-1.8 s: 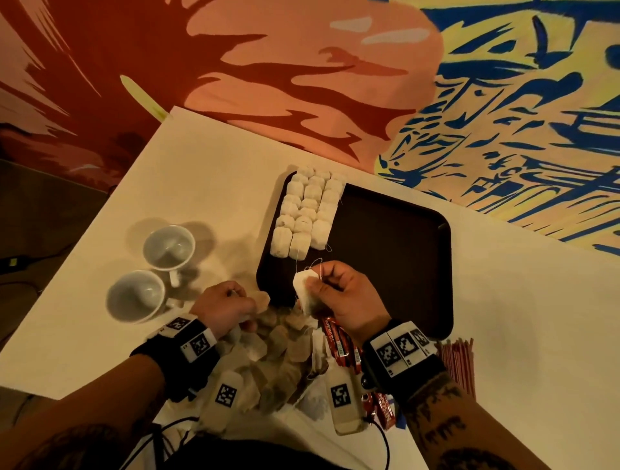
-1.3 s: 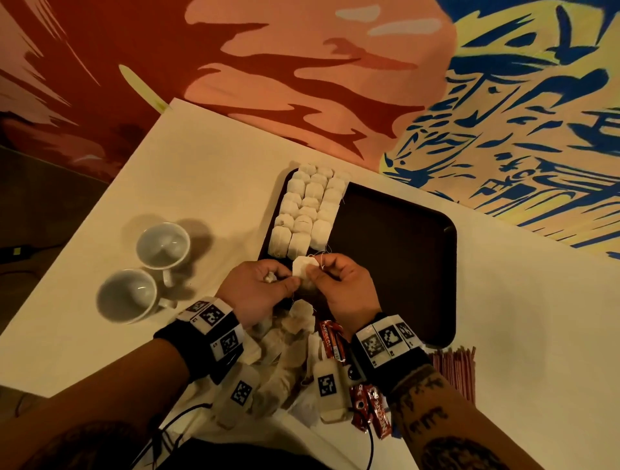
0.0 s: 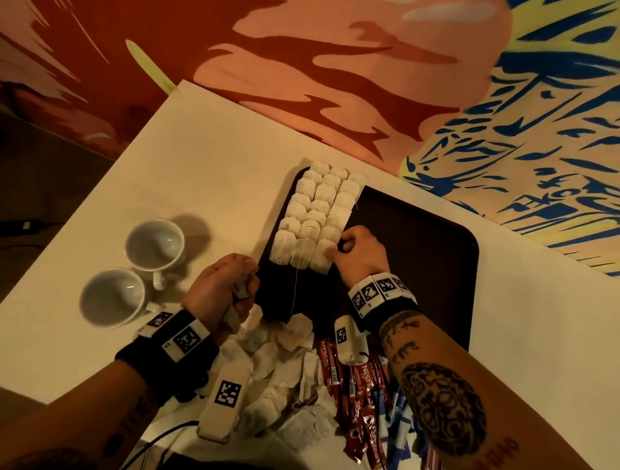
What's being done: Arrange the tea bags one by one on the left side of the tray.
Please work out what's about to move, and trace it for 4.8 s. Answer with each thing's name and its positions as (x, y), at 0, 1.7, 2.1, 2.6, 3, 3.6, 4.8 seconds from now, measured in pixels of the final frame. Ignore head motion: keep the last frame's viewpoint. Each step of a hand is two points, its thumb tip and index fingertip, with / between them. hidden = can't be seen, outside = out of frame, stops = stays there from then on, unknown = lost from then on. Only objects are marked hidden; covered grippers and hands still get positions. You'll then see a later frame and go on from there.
white tea bag: (241, 289) (262, 303) (297, 288) (292, 291) (296, 303) (271, 288) (275, 259)
left hand: (252, 264)/(252, 272) (244, 236)/(261, 267) (283, 274)/(285, 278) (295, 289)/(285, 290) (303, 312)/(294, 299) (233, 284)/(231, 285) (229, 270)/(248, 263)
right hand: (327, 245)/(341, 237) (254, 311)/(266, 299) (287, 288)/(308, 284) (280, 313)/(303, 275) (303, 289)/(299, 291) (273, 278)/(271, 277) (271, 255)/(288, 239)

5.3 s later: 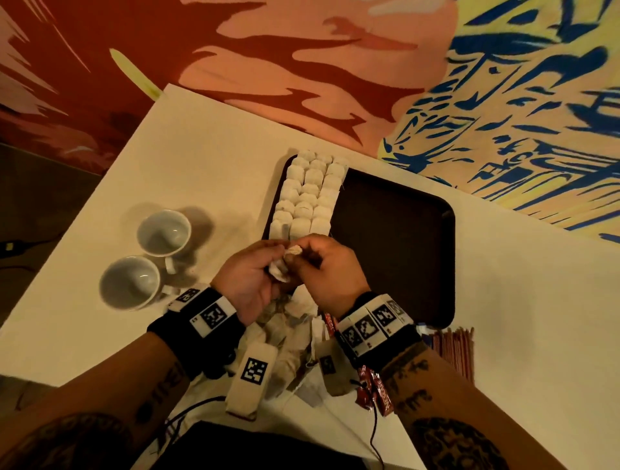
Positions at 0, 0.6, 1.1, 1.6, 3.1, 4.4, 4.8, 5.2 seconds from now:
white tea bag: (285, 264) (316, 255) (310, 272) (296, 256) (299, 234) stops
white tea bag: hidden (283, 257) (269, 276) hidden (289, 250) (315, 250) (315, 246) (317, 244)
left hand: (283, 249)/(299, 247) (309, 259)/(309, 250) (296, 273)/(295, 271) (244, 269)/(253, 257) (271, 225)/(295, 232) (270, 304)/(264, 278) (261, 294)/(266, 280) (302, 292)/(291, 294)
right hand: (288, 255)/(285, 252) (338, 234)/(320, 240) (315, 258)/(310, 255) (296, 247)/(299, 248) (288, 251)/(286, 252) (313, 239)/(318, 240) (313, 236)/(319, 231) (335, 271)/(339, 274)

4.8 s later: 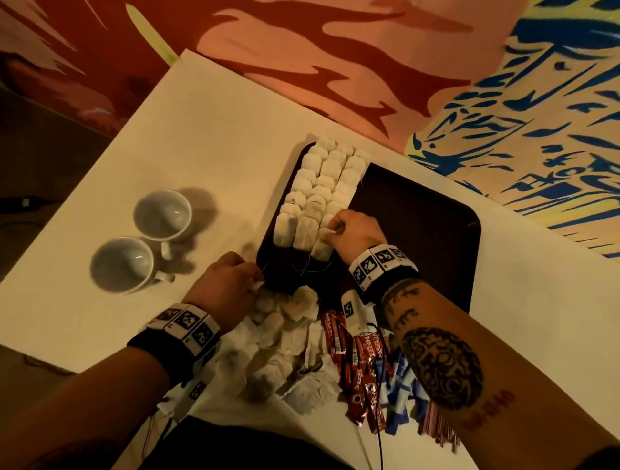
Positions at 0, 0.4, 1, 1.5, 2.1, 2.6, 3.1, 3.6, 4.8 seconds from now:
grayish tea bag: hidden hidden hidden hidden hidden (274, 269) (275, 311) (285, 292) (276, 247)
white tea bag: hidden hidden hidden (215, 271) (242, 278) (248, 260) (224, 236) (227, 248) (211, 255)
left hand: (258, 291)/(266, 275) (302, 295)/(289, 296) (271, 320)/(271, 311) (230, 266)/(223, 263) (252, 287)/(241, 289) (281, 288)/(268, 281) (262, 248)/(255, 250) (250, 234)/(263, 242) (235, 254)/(235, 267)
right hand: (321, 234)/(329, 230) (340, 275)/(345, 278) (346, 301)/(346, 301) (344, 301)/(342, 302) (345, 302)/(344, 301) (293, 252)/(288, 244) (287, 290)/(287, 294) (297, 281)/(299, 282) (274, 232)/(280, 232)

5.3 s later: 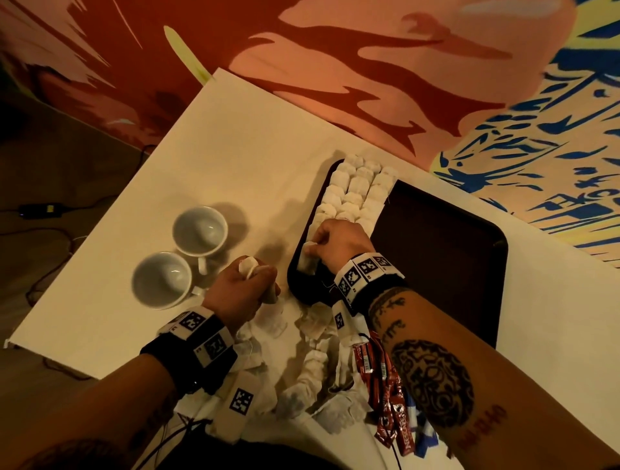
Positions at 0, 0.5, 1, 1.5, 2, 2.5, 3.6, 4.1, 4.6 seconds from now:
white tea bag: hidden (305, 285) (340, 293) (328, 278) (329, 262) stops
white tea bag: hidden hidden hidden hidden hidden (306, 277) (359, 307) (346, 280) (350, 271)
white tea bag: (248, 266) (280, 267) (298, 286) (269, 275) (277, 258) (294, 266) (282, 280) (286, 266) (289, 268)
left hand: (271, 270)/(271, 280) (312, 280)/(303, 276) (324, 292)/(321, 290) (277, 279)/(279, 279) (287, 267)/(291, 270) (316, 280)/(304, 281) (300, 285)/(300, 280) (302, 274)/(299, 265) (310, 280)/(295, 264)
right hand: (304, 244)/(314, 243) (302, 263)/(304, 261) (346, 279)/(345, 278) (331, 268)/(333, 268) (332, 253)/(332, 251) (334, 244)/(331, 246) (358, 295)/(356, 296) (346, 271)/(352, 272) (344, 279)/(355, 252)

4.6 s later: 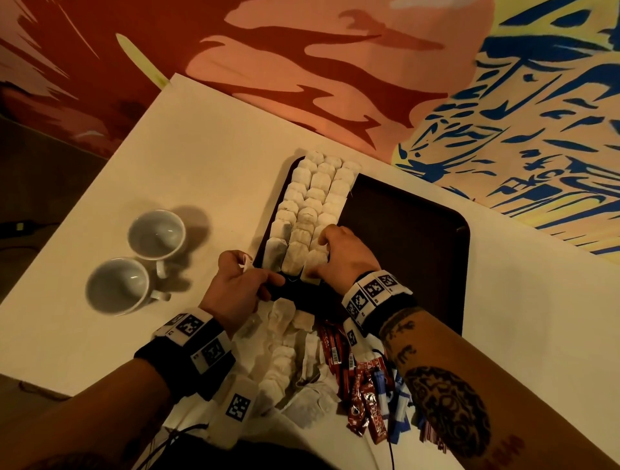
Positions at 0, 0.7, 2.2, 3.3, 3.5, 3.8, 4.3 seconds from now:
white tea bag: (247, 265) (281, 285) (270, 269) stops
left hand: (270, 276)/(255, 261) (282, 315)/(293, 253) (205, 335)/(214, 327) (186, 386)/(197, 335) (193, 360)/(205, 337) (221, 362)/(208, 311) (218, 334)/(212, 325)
right hand: (308, 273)/(318, 246) (280, 286)/(271, 283) (272, 259)/(273, 255) (357, 321)/(351, 314) (356, 317)/(350, 315) (356, 316)/(348, 314) (358, 320)/(353, 318)

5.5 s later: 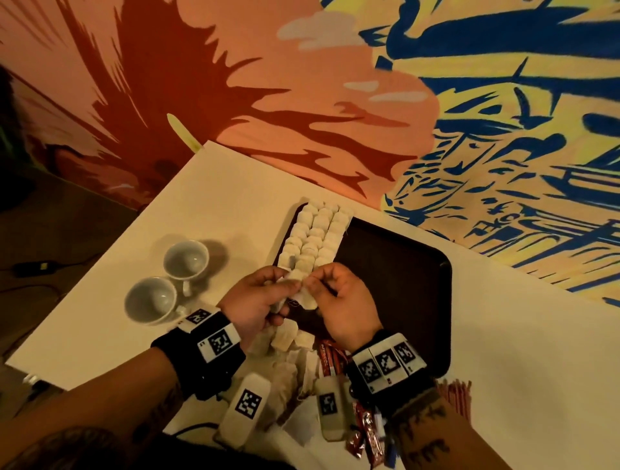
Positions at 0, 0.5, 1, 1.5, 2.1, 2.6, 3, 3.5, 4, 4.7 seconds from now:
white tea bag: (301, 290) (302, 308) (305, 296) (295, 301) (295, 295) stops
white tea bag: (277, 304) (274, 311) (249, 311) (237, 309) (260, 305) (265, 304) (270, 305) (276, 308) (273, 296) (276, 291)
left hand: (298, 282)/(294, 280) (302, 308)/(299, 297) (265, 303)/(264, 308) (256, 304)/(257, 306) (260, 305)/(270, 296) (270, 308)/(275, 299) (269, 302)/(282, 294) (277, 302)/(287, 298) (271, 293)/(281, 287) (274, 288)/(285, 282)
right hand: (308, 277)/(310, 279) (302, 304)/(298, 304) (308, 287)/(307, 286) (294, 290)/(296, 291) (292, 301)/(299, 281) (296, 294)/(305, 279) (335, 274)/(340, 266) (327, 280)/(329, 273) (351, 229)/(344, 227) (349, 229)/(347, 225)

